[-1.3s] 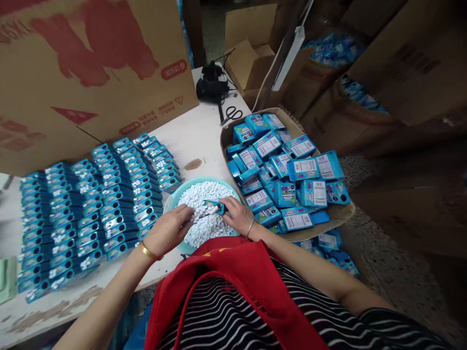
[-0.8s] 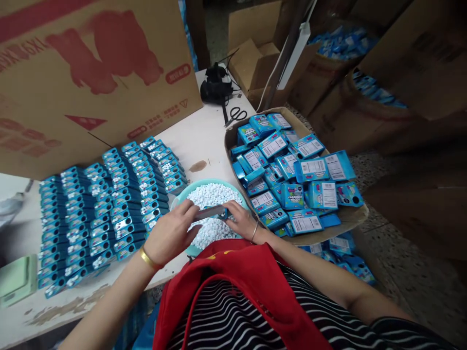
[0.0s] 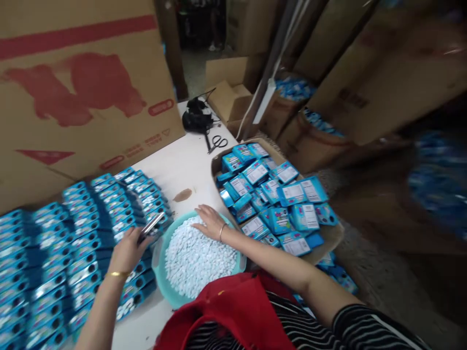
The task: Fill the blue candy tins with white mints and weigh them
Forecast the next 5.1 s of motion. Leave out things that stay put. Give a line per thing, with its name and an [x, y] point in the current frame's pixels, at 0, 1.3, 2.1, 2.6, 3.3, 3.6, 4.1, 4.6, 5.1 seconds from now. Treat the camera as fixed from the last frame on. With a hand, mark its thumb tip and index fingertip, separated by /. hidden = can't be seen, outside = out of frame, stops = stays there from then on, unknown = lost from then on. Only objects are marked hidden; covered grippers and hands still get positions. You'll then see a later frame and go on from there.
blue candy tin: [136, 247] [138, 303] stops
blue candy tin: hidden [246, 206] [235, 243] [226, 246] [232, 249] [236, 251] [231, 252] stops
narrow metal scoop: [152, 225] hidden [206, 257] [208, 262] [188, 246] [200, 244] [207, 269] [217, 266] [189, 256]
right hand: [192, 225]/[194, 211] [254, 207]/[251, 205] [242, 240]/[241, 241] [232, 239]/[230, 238] [239, 242]/[237, 242] [243, 245]/[240, 249] [239, 245]/[237, 249] [238, 243]/[237, 247] [238, 242]/[236, 245]

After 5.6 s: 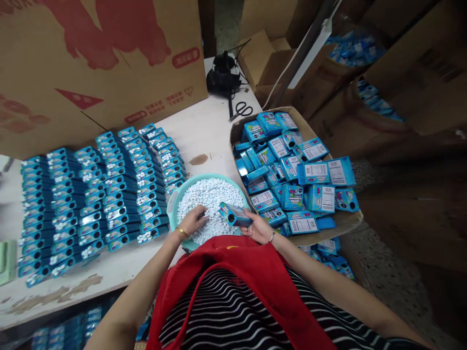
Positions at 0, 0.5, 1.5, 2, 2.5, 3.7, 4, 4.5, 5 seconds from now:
blue candy tin: [235, 216] [232, 213] [232, 212] [219, 222] [229, 201] [225, 203] [217, 208] [227, 204] [229, 200]
narrow metal scoop: [207, 212] [210, 216] [210, 205] [200, 205] [191, 204] [200, 211] [209, 211] [193, 212] [205, 216]
left hand: [207, 217]/[208, 213] [202, 220]/[204, 218] [205, 227]/[205, 200] [210, 227]/[205, 209] [192, 218]/[191, 215] [192, 221]/[197, 213] [199, 217]/[206, 206] [189, 219]/[192, 217] [196, 222]/[197, 216]
right hand: [240, 209]/[238, 214] [240, 208]/[235, 213] [238, 204]/[236, 210] [227, 211]/[224, 219] [228, 204]/[228, 193] [229, 211]/[227, 201] [228, 214]/[220, 204] [231, 209]/[228, 200] [232, 207]/[232, 198]

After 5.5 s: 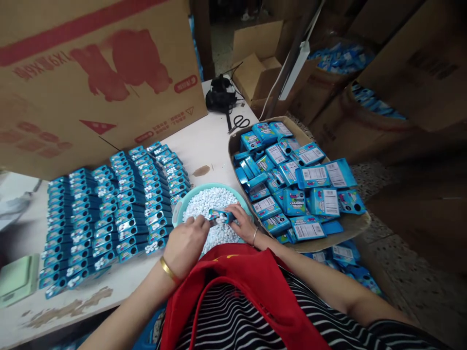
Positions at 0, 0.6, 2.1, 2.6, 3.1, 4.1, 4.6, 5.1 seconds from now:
blue candy tin: [221, 216] [215, 208] [179, 150] stops
blue candy tin: hidden hidden hidden [244, 230] [236, 226] [222, 220] [228, 218] [230, 219]
narrow metal scoop: [216, 221] [218, 201] [198, 225] hidden hidden [211, 219] [195, 222] [206, 216]
left hand: [201, 230]/[206, 231] [209, 211]/[211, 204] [186, 233]/[190, 230] [205, 247]/[209, 242] [210, 234]/[212, 229] [202, 223]/[206, 221] [189, 229]/[193, 227] [205, 222]/[205, 218]
right hand: [232, 221]/[223, 211] [214, 212]/[211, 200] unknown

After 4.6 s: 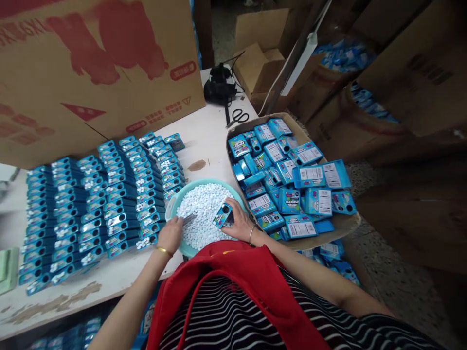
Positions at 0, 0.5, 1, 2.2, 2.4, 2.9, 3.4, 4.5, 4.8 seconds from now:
narrow metal scoop: [188, 219] [200, 214] [210, 217] [202, 216] [209, 215] [190, 210] [203, 215] [206, 214] [207, 214]
left hand: [182, 226]/[186, 224] [199, 219]/[199, 215] [197, 224]/[202, 220] [197, 222]/[198, 217] [199, 223]/[201, 221] [183, 216]/[186, 216] [201, 218]/[201, 213] stops

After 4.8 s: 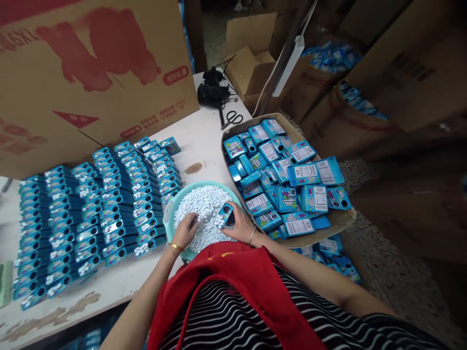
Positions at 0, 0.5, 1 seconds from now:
blue candy tin: [226, 216] [217, 220] [222, 215]
narrow metal scoop: [205, 217] [207, 223] [196, 220]
left hand: [200, 222]/[200, 217] [198, 229]/[200, 229] [191, 228]/[191, 223]
right hand: [222, 227]/[225, 203] [217, 231]/[215, 207] [215, 230]/[223, 203]

